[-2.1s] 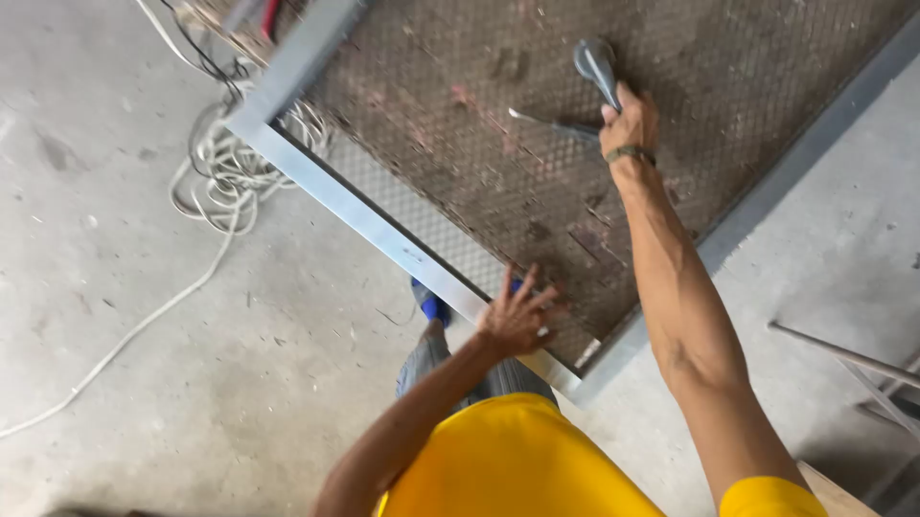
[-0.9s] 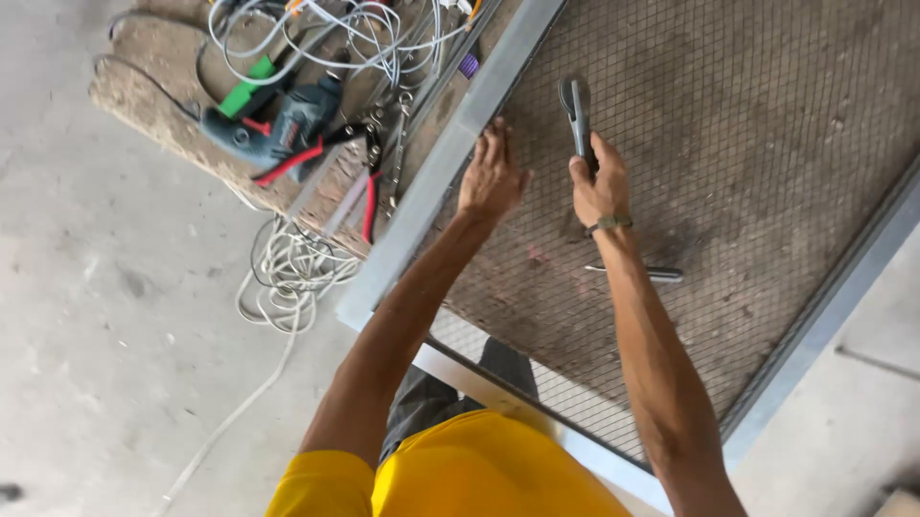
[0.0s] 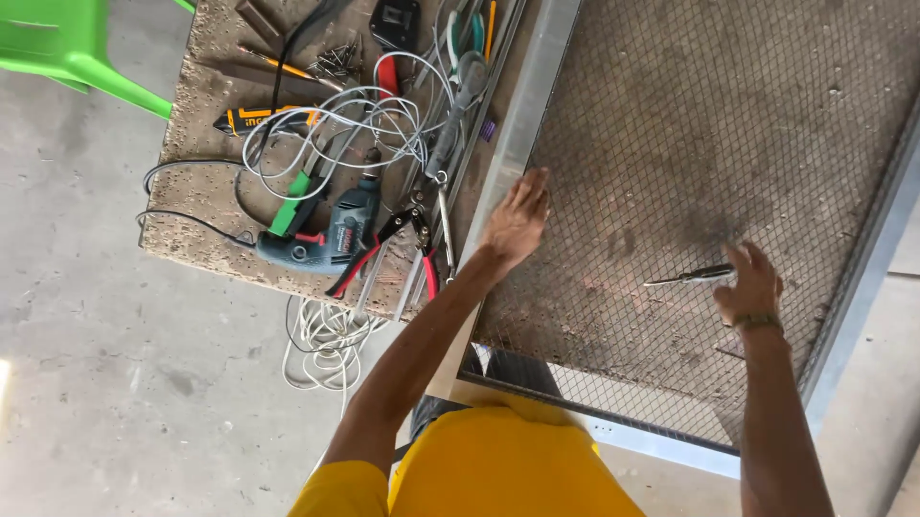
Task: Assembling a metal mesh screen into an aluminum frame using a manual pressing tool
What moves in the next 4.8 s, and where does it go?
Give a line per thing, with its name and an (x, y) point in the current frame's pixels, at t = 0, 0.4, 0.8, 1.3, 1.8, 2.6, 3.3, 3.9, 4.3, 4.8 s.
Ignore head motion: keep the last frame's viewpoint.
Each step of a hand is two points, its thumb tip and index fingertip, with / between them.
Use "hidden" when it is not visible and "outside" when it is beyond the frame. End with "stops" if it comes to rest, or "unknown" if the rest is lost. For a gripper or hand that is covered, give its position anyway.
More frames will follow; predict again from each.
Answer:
black-handled screwdriver: (693, 276) (725, 250) (574, 237) (520, 239) (511, 237) (506, 234) (509, 222) stops
left hand: (530, 206)/(547, 190) (525, 171)/(504, 131) (546, 152)/(516, 92) (525, 192)/(577, 127) (525, 191)/(577, 122) (522, 190)/(576, 121) (524, 189)/(573, 126) (525, 182)/(575, 127) (528, 183)/(577, 126) (522, 178)/(575, 126)
right hand: (722, 295)/(725, 239) (735, 272)/(732, 268) (584, 253)/(575, 243) (525, 247)/(510, 250) (517, 243)/(508, 236) (513, 244)/(505, 235) (514, 235)/(514, 218) (517, 232)/(516, 211) (518, 230)/(519, 210) (514, 225)/(515, 205)

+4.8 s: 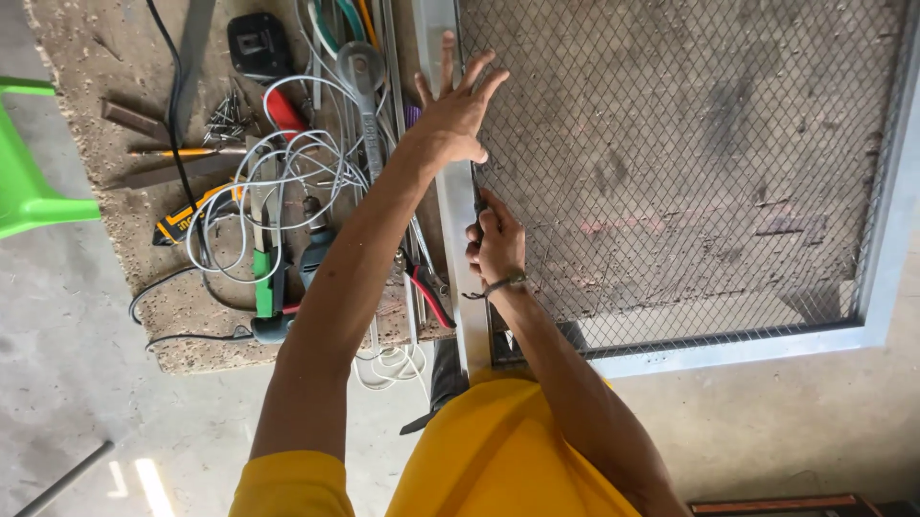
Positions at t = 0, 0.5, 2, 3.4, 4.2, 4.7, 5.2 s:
black-handled screwdriver: (479, 207) (483, 208) (485, 235) (486, 248) (481, 256) (513, 269) (603, 225)
left hand: (473, 160)/(506, 73) (475, 154)/(507, 75) (476, 138)/(508, 68) (488, 200)/(542, 103) (484, 208)/(550, 121) (488, 223)/(546, 136) (481, 222)/(486, 170)
right hand: (484, 216)/(479, 190) (497, 217)/(491, 192) (495, 244)/(489, 216) (497, 258)/(491, 233) (492, 267)/(487, 242) (518, 281)/(510, 264) (603, 241)/(609, 220)

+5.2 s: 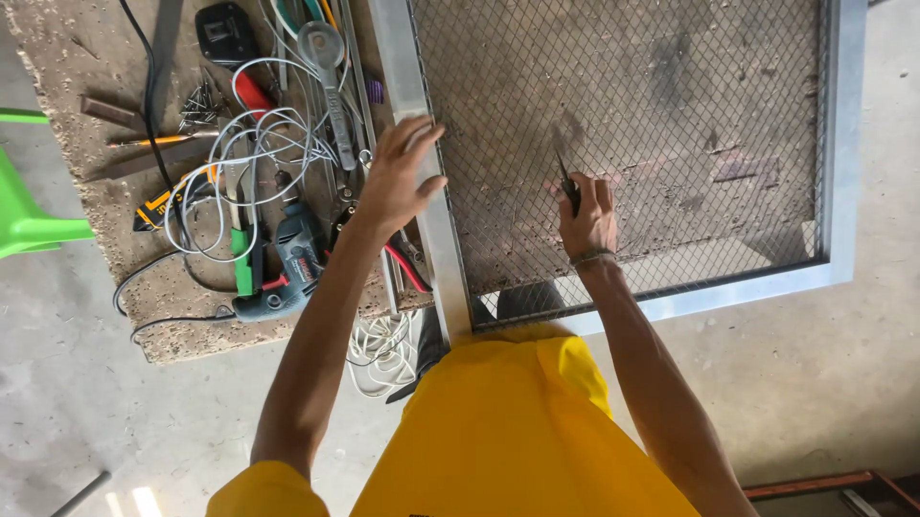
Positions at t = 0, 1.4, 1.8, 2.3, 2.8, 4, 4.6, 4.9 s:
black-handled screwdriver: (566, 182) (480, 241) (470, 237) (454, 235) (459, 231) (457, 228) (514, 264) (534, 267)
left hand: (445, 178)/(444, 125) (462, 199)/(447, 127) (461, 198)/(446, 123) (461, 198)/(446, 122) (459, 189)/(442, 129) (459, 190)/(444, 132) (468, 198)/(450, 152) (466, 278)/(463, 272)
right hand: (569, 199)/(572, 177) (490, 250)/(477, 233) (480, 246)/(462, 231) (460, 243)/(458, 221) (470, 240)/(459, 219) (464, 238)/(461, 214) (507, 277)/(512, 279) (520, 281)/(528, 276)

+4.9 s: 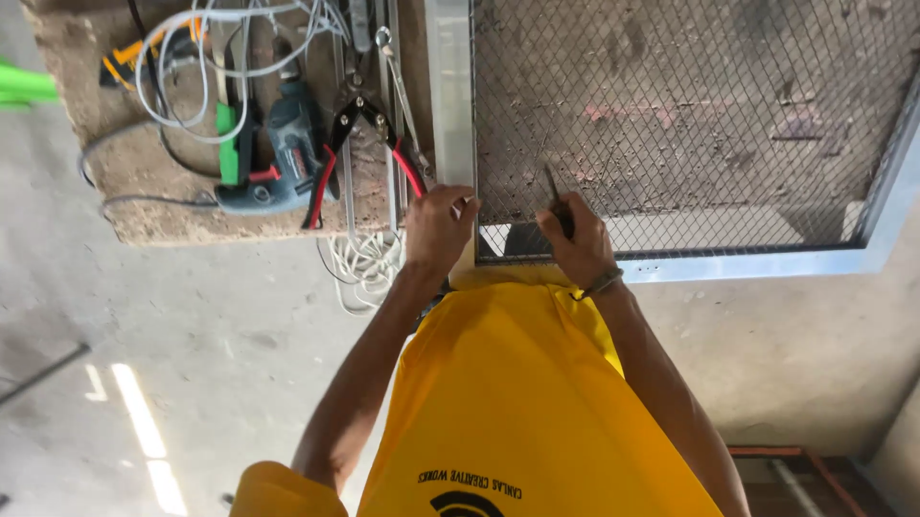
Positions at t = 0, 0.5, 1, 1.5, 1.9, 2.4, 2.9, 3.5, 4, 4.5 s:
black-handled screwdriver: (556, 201) (519, 197) (520, 195) (514, 200) (515, 195) (513, 198) (515, 198) (518, 197) (525, 193) (523, 185)
left hand: (478, 202)/(476, 195) (469, 254)/(460, 249) (484, 256)/(481, 232) (490, 259)/(480, 244) (492, 239)/(453, 237) (492, 216)/(445, 229) (487, 208)/(429, 210) (476, 182)/(443, 154) (484, 160)/(465, 149) (476, 163)/(457, 130)
right hand: (539, 214)/(546, 211) (514, 222)/(517, 175) (515, 230)/(522, 179) (504, 225)/(518, 178) (505, 217)/(518, 178) (503, 215)/(515, 178) (501, 213)/(510, 177) (507, 212)/(514, 178) (515, 203)/(517, 180) (518, 197)/(519, 182)

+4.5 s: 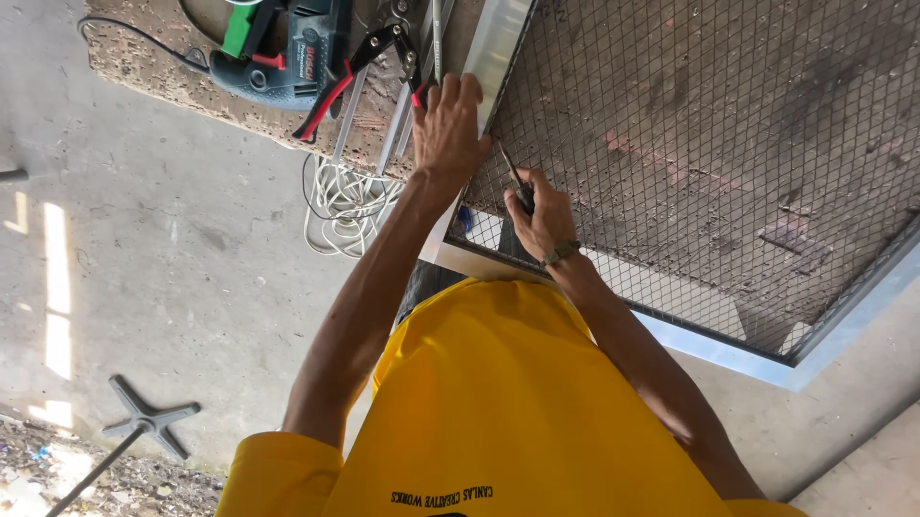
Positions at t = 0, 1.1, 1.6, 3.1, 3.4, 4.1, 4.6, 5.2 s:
black-handled screwdriver: (519, 181) (516, 190) (513, 196) (542, 120) (520, 83) (519, 82) (519, 89) (506, 155)
left hand: (484, 140)/(478, 98) (484, 120)/(487, 70) (475, 118)/(497, 72) (500, 132)/(468, 65) (492, 136)/(463, 72) (494, 136)/(458, 81) (474, 193)/(457, 168) (488, 154)/(449, 123)
right hand: (510, 190)/(516, 176) (506, 199)/(514, 176) (503, 204)/(512, 173) (519, 126)/(533, 133) (494, 112)/(521, 103) (492, 108)/(518, 103) (503, 97)/(522, 77) (516, 164)/(508, 148)

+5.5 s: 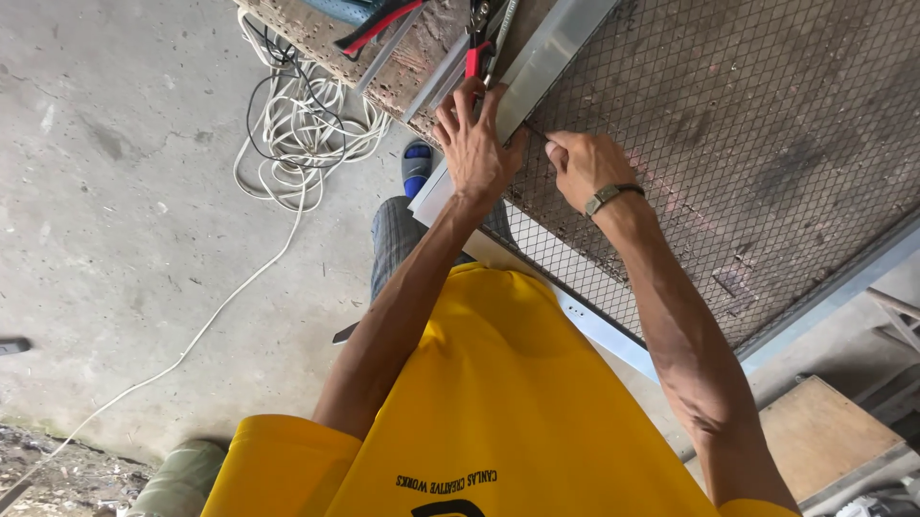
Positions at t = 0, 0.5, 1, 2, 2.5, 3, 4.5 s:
black-handled screwdriver: (546, 136) (550, 156) (553, 176) (510, 150) (508, 151) (513, 146) (506, 159)
left hand: (525, 132)/(501, 89) (509, 142)/(502, 87) (541, 68)/(595, 73) (488, 104)/(579, 120) (495, 97)/(578, 119) (495, 96)/(580, 118) (482, 106)/(558, 124)
right hand: (559, 147)/(546, 137) (539, 152)/(550, 157) (548, 193)/(546, 164) (502, 162)/(519, 137) (500, 164)/(517, 134) (503, 162)/(521, 131) (500, 173)/(510, 145)

